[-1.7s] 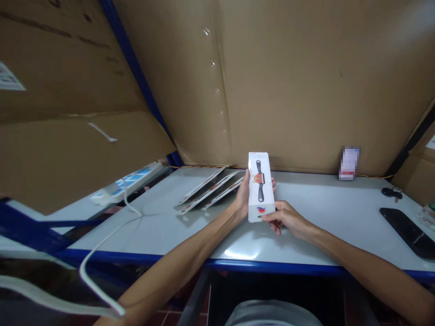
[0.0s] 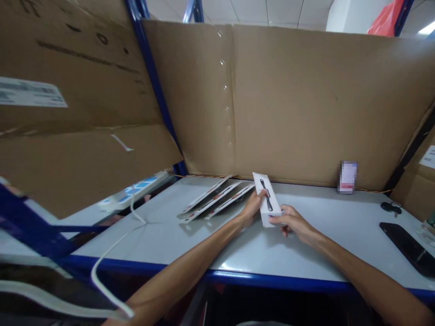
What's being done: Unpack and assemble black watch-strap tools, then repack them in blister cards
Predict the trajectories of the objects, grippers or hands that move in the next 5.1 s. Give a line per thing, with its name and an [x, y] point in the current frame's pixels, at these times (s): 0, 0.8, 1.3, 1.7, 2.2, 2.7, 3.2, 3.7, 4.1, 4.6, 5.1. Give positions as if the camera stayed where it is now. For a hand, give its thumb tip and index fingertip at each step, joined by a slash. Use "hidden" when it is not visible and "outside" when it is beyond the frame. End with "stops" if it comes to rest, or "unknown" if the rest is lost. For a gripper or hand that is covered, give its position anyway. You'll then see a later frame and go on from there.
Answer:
white blister pack with tool picture: [267, 199] [276, 210] [278, 209] [278, 206] [280, 207] [275, 207] [280, 208] [278, 203] [280, 198] [282, 204] [283, 197]
left hand: [269, 189]/[268, 195] [277, 208]/[277, 203] [273, 204]/[275, 202] [266, 202]/[273, 199] [266, 200]/[271, 200] [270, 202]/[275, 202] [270, 203]/[276, 204] [273, 205]/[278, 207] [267, 188]/[267, 177] [267, 187]/[270, 183] [268, 189]/[271, 185]
right hand: [267, 220]/[272, 215] [278, 205]/[282, 212] [285, 203]/[286, 208] [288, 202]/[287, 205] [287, 201]/[288, 205] [286, 196]/[285, 207] unknown

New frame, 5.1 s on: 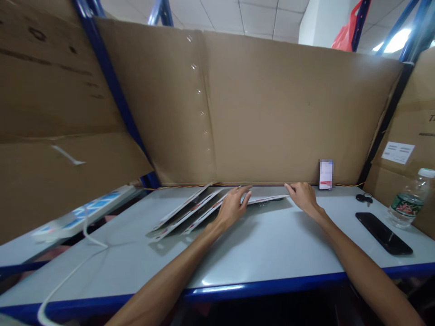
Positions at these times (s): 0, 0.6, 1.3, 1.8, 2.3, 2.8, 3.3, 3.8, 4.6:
white blister pack with tool picture: [266, 199] [266, 204] [268, 207] [261, 206] [260, 207] [260, 206] [260, 204] [221, 205] [209, 209]
white backing card with tool picture: [207, 213] [207, 213] [218, 205] [221, 202] [232, 181] [281, 197] [299, 187] [283, 197] [238, 194]
left hand: [250, 193]/[254, 189] [253, 206]/[252, 209] [227, 200]/[224, 197] [224, 210]/[227, 203] [239, 187]/[242, 180] [282, 195]/[282, 190] [271, 207]/[271, 200] [251, 198]/[252, 197] [227, 182]/[246, 179]
right hand: [286, 185]/[289, 193] [281, 209]/[280, 206] [273, 215]/[277, 213] [268, 207]/[269, 207] [263, 203]/[261, 205] [286, 182]/[279, 187] [306, 173]/[296, 179] [286, 182]/[278, 190] [257, 206]/[256, 202]

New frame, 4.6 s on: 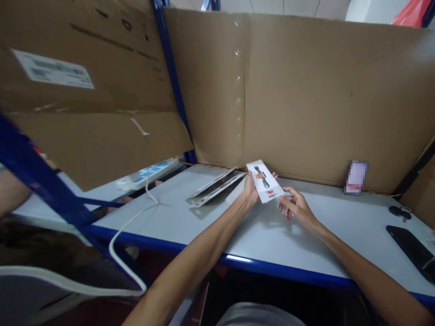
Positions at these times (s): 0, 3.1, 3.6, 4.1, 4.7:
white backing card with tool picture: [264, 180] [339, 219] stops
black two-handled tool: hidden [268, 189] [270, 189] [284, 196] [306, 187]
clear plastic blister shell: hidden [266, 190] [266, 190] [280, 198] [295, 189]
left hand: [254, 168]/[270, 169] [263, 177]/[272, 179] [267, 177]/[272, 177] [280, 180]/[284, 181] [287, 186]/[286, 187]

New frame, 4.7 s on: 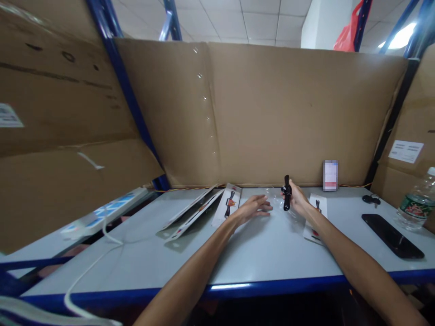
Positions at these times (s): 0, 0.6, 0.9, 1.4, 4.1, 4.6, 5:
black two-handled tool: [287, 193] [275, 196] [257, 194] [268, 192] [271, 200] stops
clear plastic blister shell: [276, 197] [296, 204] [295, 198] [304, 201] stops
left hand: [268, 195]/[268, 196] [278, 196]/[279, 204] [260, 191]/[260, 201] unknown
right hand: [289, 179]/[285, 187] [275, 186]/[273, 191] [282, 204]/[284, 197] [273, 193]/[274, 200] [274, 198]/[272, 197] [270, 201]/[268, 200] [270, 199]/[270, 199]

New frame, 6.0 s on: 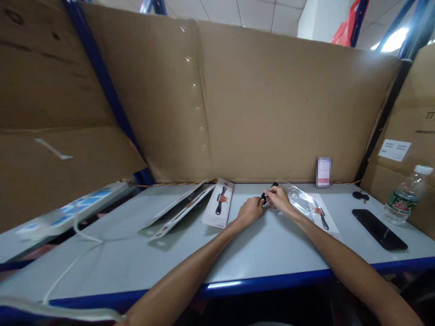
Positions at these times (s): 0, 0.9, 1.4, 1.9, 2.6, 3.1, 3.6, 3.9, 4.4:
black two-handled tool: [264, 197] [262, 195] [263, 195] [263, 195] [265, 204] [262, 202] [260, 192] [261, 194] [284, 194]
left hand: [263, 201]/[263, 207] [264, 197]/[262, 206] [264, 197]/[262, 207] [264, 197]/[262, 207] [263, 206]/[261, 212] [259, 203]/[256, 214] [255, 194]/[253, 206] [258, 194]/[256, 206] [250, 195]/[247, 194]
right hand: [266, 193]/[267, 194] [270, 195]/[264, 193] [269, 196]/[262, 192] [270, 195]/[264, 192] [272, 203]/[269, 202] [275, 207]/[271, 204] [272, 194]/[271, 193] [265, 189]/[265, 199] [279, 186]/[279, 189]

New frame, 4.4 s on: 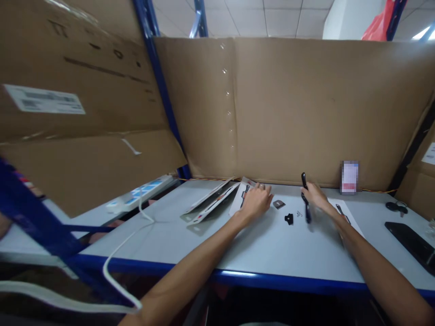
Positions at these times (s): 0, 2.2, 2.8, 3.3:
white and yellow backing card with tool picture: hidden [222, 203] [227, 177] [252, 190]
left hand: [272, 195]/[269, 194] [228, 187]/[226, 189] [219, 166]/[228, 164] [246, 176]/[258, 175]
right hand: [301, 188]/[300, 192] [304, 202]/[304, 201] [304, 196]/[303, 199] [265, 209]/[270, 213]

